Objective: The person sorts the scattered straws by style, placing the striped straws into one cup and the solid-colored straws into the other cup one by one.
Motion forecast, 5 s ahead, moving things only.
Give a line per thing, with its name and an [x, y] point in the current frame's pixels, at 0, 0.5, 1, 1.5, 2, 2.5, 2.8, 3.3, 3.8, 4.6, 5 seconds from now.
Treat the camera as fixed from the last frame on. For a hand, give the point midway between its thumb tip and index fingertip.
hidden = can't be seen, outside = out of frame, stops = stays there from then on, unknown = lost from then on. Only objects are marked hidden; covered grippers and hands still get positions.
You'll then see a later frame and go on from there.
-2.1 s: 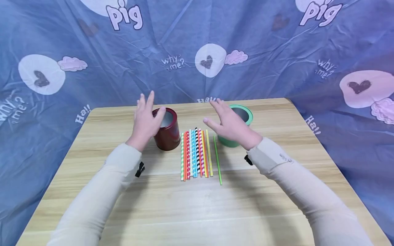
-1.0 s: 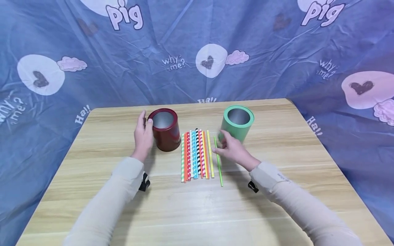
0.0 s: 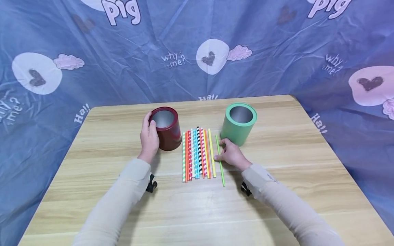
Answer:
thin green straw: [220, 160] [219, 160] [219, 161] [220, 161] [219, 161] [215, 158] [210, 149] [199, 129] [188, 106] [179, 102] [175, 111]
right hand: [221, 151] [220, 152] [221, 153] [221, 152] [220, 152] [218, 149] [213, 141] [204, 120] [197, 99] [184, 98] [180, 105]

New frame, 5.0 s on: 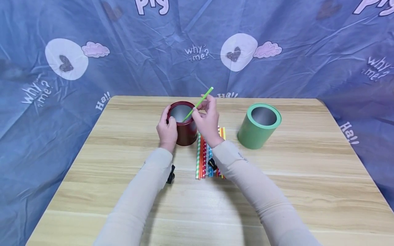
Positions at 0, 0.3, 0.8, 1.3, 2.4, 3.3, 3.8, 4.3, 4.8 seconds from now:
thin green straw: [195, 107] [194, 111] [191, 115] [187, 113] stops
thick pale yellow straw: [224, 134] [224, 134] [224, 134] [224, 134] [228, 153] [233, 152] [235, 152] [228, 136] [228, 136]
thin orange straw: [222, 134] [222, 134] [222, 134] [222, 134] [222, 134] [222, 134] [222, 134] [222, 134] [223, 151]
right hand: [202, 102] [201, 105] [202, 105] [212, 115] [227, 144] [230, 145] [229, 146] [227, 147] [226, 149]

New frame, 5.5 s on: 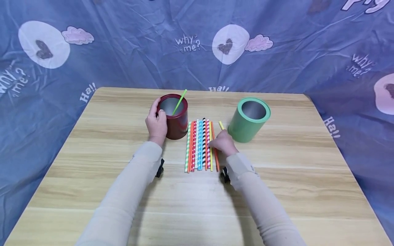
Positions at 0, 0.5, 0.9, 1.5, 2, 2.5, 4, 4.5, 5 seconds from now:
thin orange straw: [215, 146] [219, 144] [216, 142] [210, 138] [205, 127] [200, 116] [195, 110] [189, 111] [180, 111]
right hand: [217, 144] [222, 143] [218, 141] [211, 135] [208, 122] [205, 110] [191, 109] [189, 109] [189, 111]

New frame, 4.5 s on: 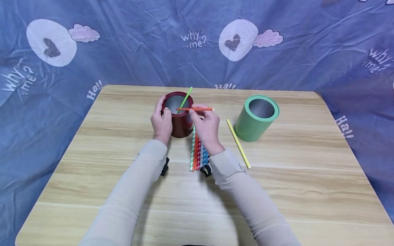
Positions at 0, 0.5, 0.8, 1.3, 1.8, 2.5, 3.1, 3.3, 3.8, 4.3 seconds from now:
thin orange straw: [194, 109] [185, 110] stops
thin yellow straw: [217, 153] [217, 153] [217, 153] [217, 153] [217, 153] [217, 153] [215, 145] [215, 145] [217, 148] [219, 151]
right hand: [194, 107] [194, 110] [198, 113] [210, 121] [222, 131] [221, 135] stops

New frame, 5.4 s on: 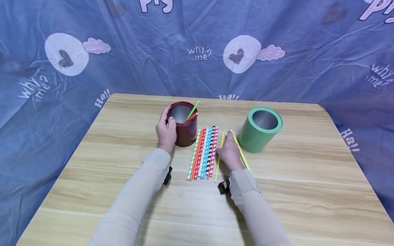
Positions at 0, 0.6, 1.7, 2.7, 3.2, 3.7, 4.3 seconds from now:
thin yellow straw: [220, 157] [220, 156] [221, 157] [224, 155] [221, 147] [219, 137] [223, 121]
right hand: [228, 141] [230, 142] [229, 142] [230, 143] [231, 132] [232, 122] [238, 110]

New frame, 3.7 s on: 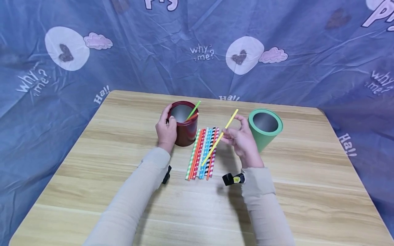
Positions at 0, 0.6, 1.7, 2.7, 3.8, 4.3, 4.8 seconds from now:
thin yellow straw: [220, 137] [225, 122] [207, 112] [188, 118] stops
pink and white striped straw: [214, 153] [214, 153] [214, 153] [214, 153] [214, 153] [220, 151] [223, 151]
right hand: [233, 123] [241, 111] [215, 109] [212, 118] [218, 144] [219, 145] [223, 145]

